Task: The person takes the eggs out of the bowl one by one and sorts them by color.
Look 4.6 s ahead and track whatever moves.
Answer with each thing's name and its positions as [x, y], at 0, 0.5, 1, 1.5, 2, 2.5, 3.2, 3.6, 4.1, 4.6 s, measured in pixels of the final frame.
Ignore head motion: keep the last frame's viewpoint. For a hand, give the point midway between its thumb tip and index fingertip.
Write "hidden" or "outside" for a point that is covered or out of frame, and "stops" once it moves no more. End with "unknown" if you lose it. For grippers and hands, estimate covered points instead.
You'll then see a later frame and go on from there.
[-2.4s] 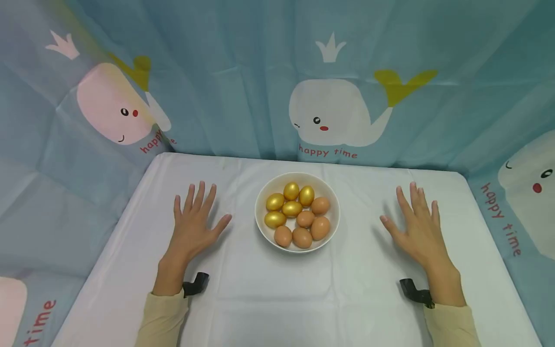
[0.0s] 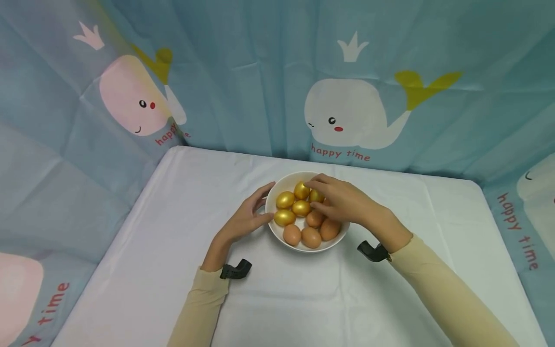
golden egg: [284, 200] [284, 200] [282, 201] [282, 201] [284, 199] [299, 196] [331, 191] [353, 191] [364, 194] [367, 201]
right hand: [304, 198] [280, 199] [274, 205] [273, 206] [277, 204] [291, 201] [327, 194] [349, 191] [359, 192] [362, 200]

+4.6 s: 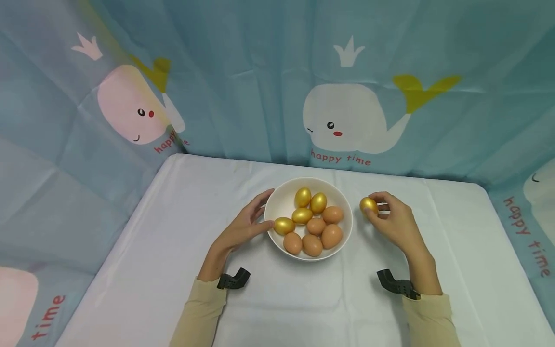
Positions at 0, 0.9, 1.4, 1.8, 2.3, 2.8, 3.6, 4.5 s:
right hand: [364, 205] [361, 210] [361, 210] [360, 210] [360, 210] [359, 205] [311, 193] [293, 212]

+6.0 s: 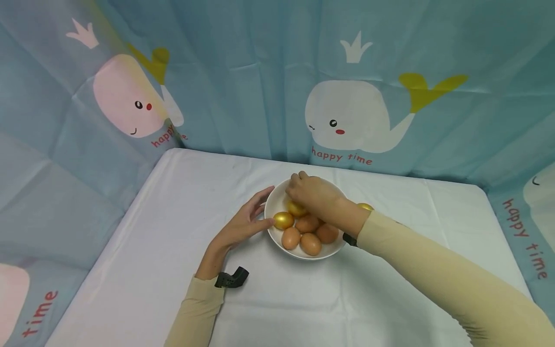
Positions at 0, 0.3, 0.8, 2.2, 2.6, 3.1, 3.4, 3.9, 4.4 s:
golden egg: hidden [302, 188] [320, 188] [389, 204] [389, 207] [388, 213] stops
right hand: [294, 194] [296, 193] [312, 193] [385, 203] [384, 204] [384, 210] [384, 211] [381, 212] [380, 212]

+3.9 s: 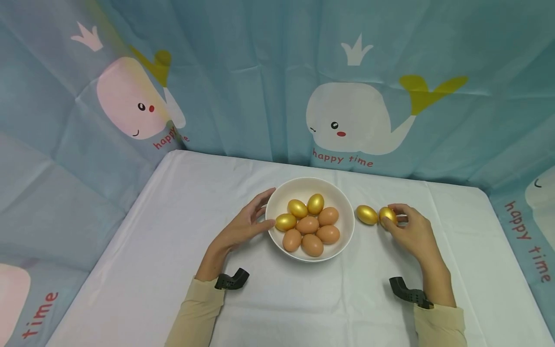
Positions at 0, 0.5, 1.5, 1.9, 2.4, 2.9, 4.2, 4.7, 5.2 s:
right hand: [382, 213] [381, 214] [385, 210] [375, 203] [359, 196] [347, 191] [277, 210] [270, 224] [274, 226]

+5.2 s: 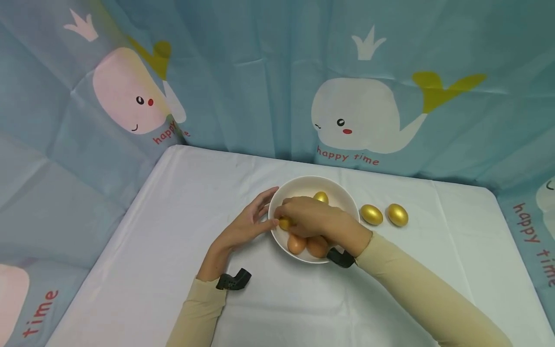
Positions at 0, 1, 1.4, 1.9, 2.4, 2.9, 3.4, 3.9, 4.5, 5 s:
golden egg: [286, 223] [293, 214] [301, 209] [288, 220] [286, 221] [289, 216] [312, 205] [356, 203] [401, 202] [420, 208]
right hand: [277, 227] [284, 218] [296, 214] [290, 222] [279, 226] [284, 220] [304, 210] [351, 204] [397, 200] [421, 205]

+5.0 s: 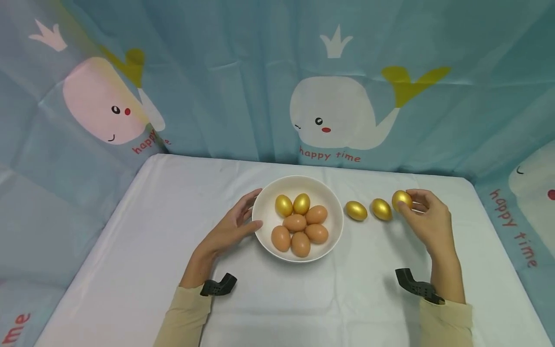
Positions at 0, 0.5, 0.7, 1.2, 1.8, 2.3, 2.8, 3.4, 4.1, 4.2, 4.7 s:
golden egg: [401, 200] [397, 207] [395, 209] stops
right hand: [402, 198] [396, 204] [393, 206] [390, 206] [393, 203] [398, 198] [381, 194] [352, 185] [320, 177] [314, 176] [289, 184]

